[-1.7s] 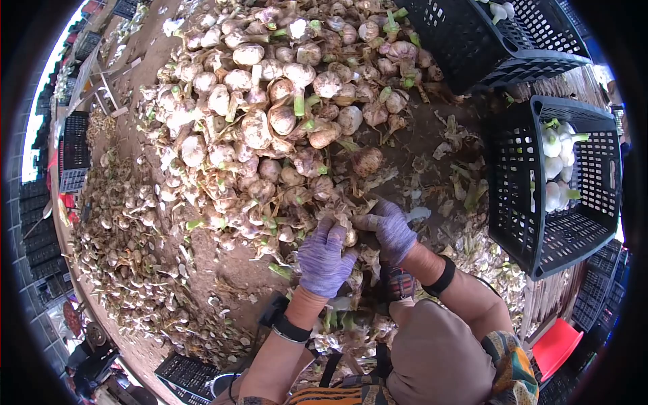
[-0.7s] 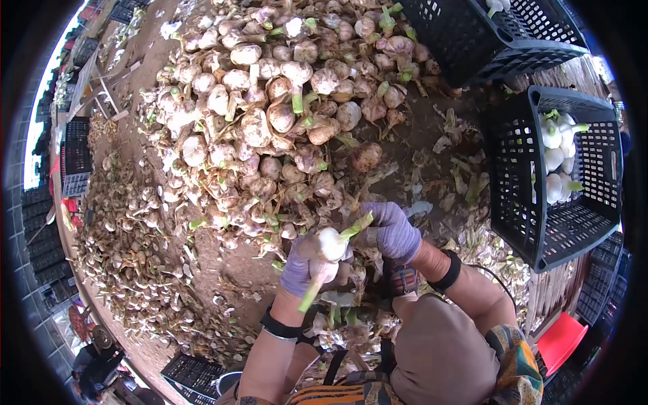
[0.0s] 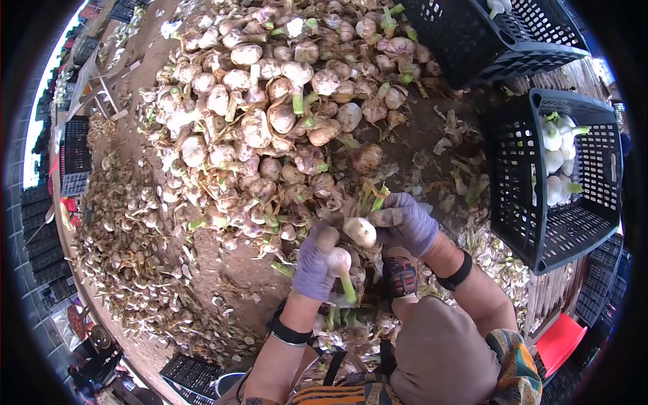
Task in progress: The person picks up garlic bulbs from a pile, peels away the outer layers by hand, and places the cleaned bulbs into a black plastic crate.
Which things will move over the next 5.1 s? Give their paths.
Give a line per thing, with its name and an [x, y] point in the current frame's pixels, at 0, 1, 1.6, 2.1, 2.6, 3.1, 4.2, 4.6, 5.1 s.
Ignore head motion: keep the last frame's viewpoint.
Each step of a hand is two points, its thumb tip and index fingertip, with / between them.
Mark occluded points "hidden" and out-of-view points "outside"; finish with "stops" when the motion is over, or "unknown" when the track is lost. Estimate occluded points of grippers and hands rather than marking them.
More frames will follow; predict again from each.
garlic bulb with thin green stem: [360, 232] [371, 212] [378, 204] [498, 73] hidden hidden hidden hidden hidden
small peeled garlic bulb with long stem: [338, 261] [373, 291] [311, 228] [504, 20] hidden hidden hidden hidden hidden
brown-skinned garlic bulb with thick stem: [368, 158] [368, 158] [368, 158] [368, 158] [359, 175] [349, 227] [311, 239] [317, 247] [342, 234]
left hand: [345, 240]/[346, 227] [386, 282]/[392, 272] [317, 205]/[320, 203] [357, 267]/[348, 251] [358, 264]/[357, 249] [356, 248]/[330, 211] [305, 236]/[318, 221] [299, 231]/[327, 231] [324, 226]/[337, 216]
right hand: [370, 219]/[367, 220] [386, 198]/[378, 195] [390, 214]/[381, 200] [520, 101]/[510, 67] [354, 189]/[358, 155] [356, 204]/[348, 190] [347, 235]/[341, 225] [347, 243]/[332, 221] [359, 221]/[353, 208]

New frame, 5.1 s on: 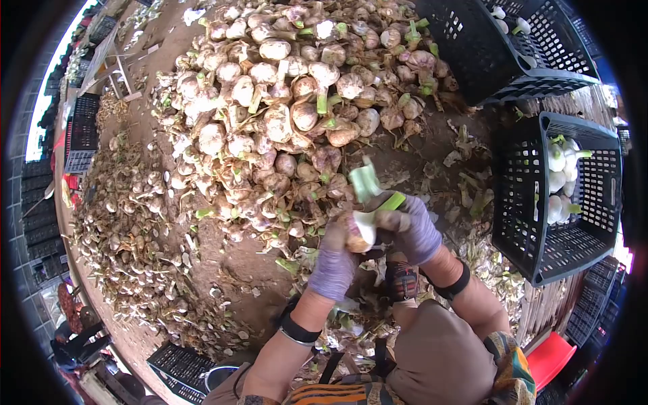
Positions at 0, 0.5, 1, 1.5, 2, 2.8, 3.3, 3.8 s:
brown-skinned garlic bulb with thick stem: [360, 231] [378, 210] [549, 80] [539, 48] stops
tan garlic bulb with green stem: [342, 133] [342, 133] [342, 133] [340, 163] [329, 222] [346, 232] [344, 229] [342, 234]
left hand: [341, 223]/[352, 215] [393, 291]/[398, 270] [334, 323]/[339, 319] [349, 230]/[344, 207] [344, 231]/[327, 202] [355, 245]/[340, 210] [362, 246]/[343, 214] [314, 207]/[347, 214]
right hand: [378, 220]/[370, 208] [395, 198]/[393, 200] [554, 127]/[519, 91] [347, 178]/[352, 148] [373, 216]/[363, 220] [369, 226]/[363, 202] [361, 234]/[356, 218] [367, 236]/[364, 223]

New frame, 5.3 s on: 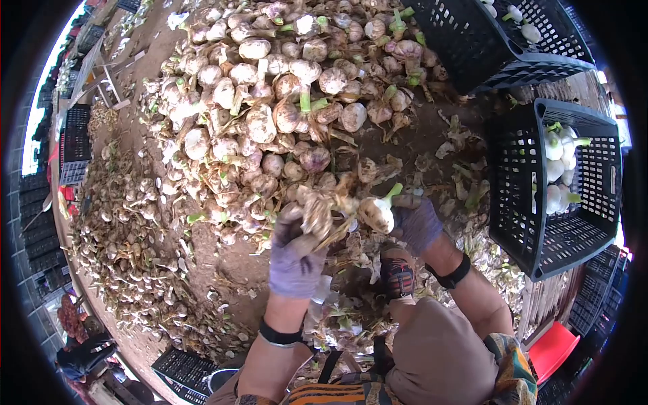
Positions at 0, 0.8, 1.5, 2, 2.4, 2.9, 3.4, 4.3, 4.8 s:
tan garlic bulb with green stem: [377, 214] [385, 192] [612, 166] hidden hidden hidden hidden hidden hidden
small brownish garlic bulb: [367, 169] [367, 169] [367, 169] [353, 217] [348, 219] [342, 222] [335, 225] [354, 230] [381, 194]
left hand: [315, 239]/[301, 208] [342, 314]/[349, 298] [350, 311]/[355, 299] [351, 228]/[338, 201] [357, 233]/[330, 200] [366, 237]/[357, 214] [331, 235]/[329, 208] [326, 218]/[324, 210] [286, 274]/[282, 250]
right hand: [380, 224]/[378, 214] [396, 197]/[391, 195] [527, 168]/[509, 134] [357, 219]/[340, 194] [380, 203]/[371, 191] [392, 196]/[378, 198] [365, 224]/[359, 217] [376, 214]/[363, 209] [393, 193]/[391, 194]

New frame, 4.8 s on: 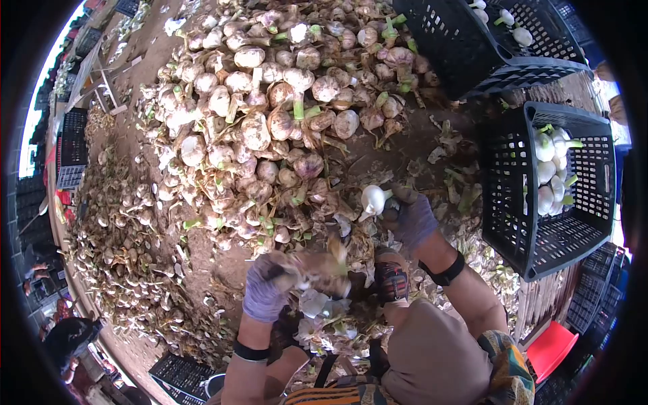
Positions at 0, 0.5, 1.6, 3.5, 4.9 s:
small brownish garlic bulb: [374, 199] [395, 198] hidden hidden hidden
pinkish-brown garlic bulb: [319, 189] [319, 189] [315, 213] [343, 240] hidden
left hand: [281, 278]/[276, 254] [341, 235]/[338, 230] [310, 251]/[295, 229] [313, 237]/[304, 219] [328, 245]/[328, 237]
right hand: [385, 198]/[383, 199] [421, 177]/[403, 184] [318, 201]/[320, 192] [353, 232]/[347, 227] [341, 152]/[341, 126]

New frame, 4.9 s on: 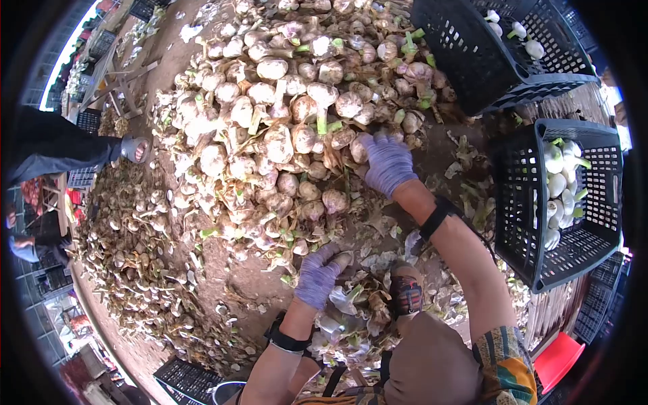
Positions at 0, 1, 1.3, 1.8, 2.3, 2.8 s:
large pale garlic bulb: [361, 148] [361, 255] [357, 255] [347, 244] [342, 254] [375, 253]
left hand: [349, 259]/[349, 251] [365, 267]/[358, 226] [368, 270]/[349, 228] [357, 255]/[345, 232] [307, 239]/[358, 250] [341, 246]/[329, 232]
right hand: [363, 167]/[363, 141] [370, 232]/[368, 231] [377, 247]/[372, 238] [372, 247]/[367, 243] [381, 249]/[373, 232] [387, 241]/[385, 248]

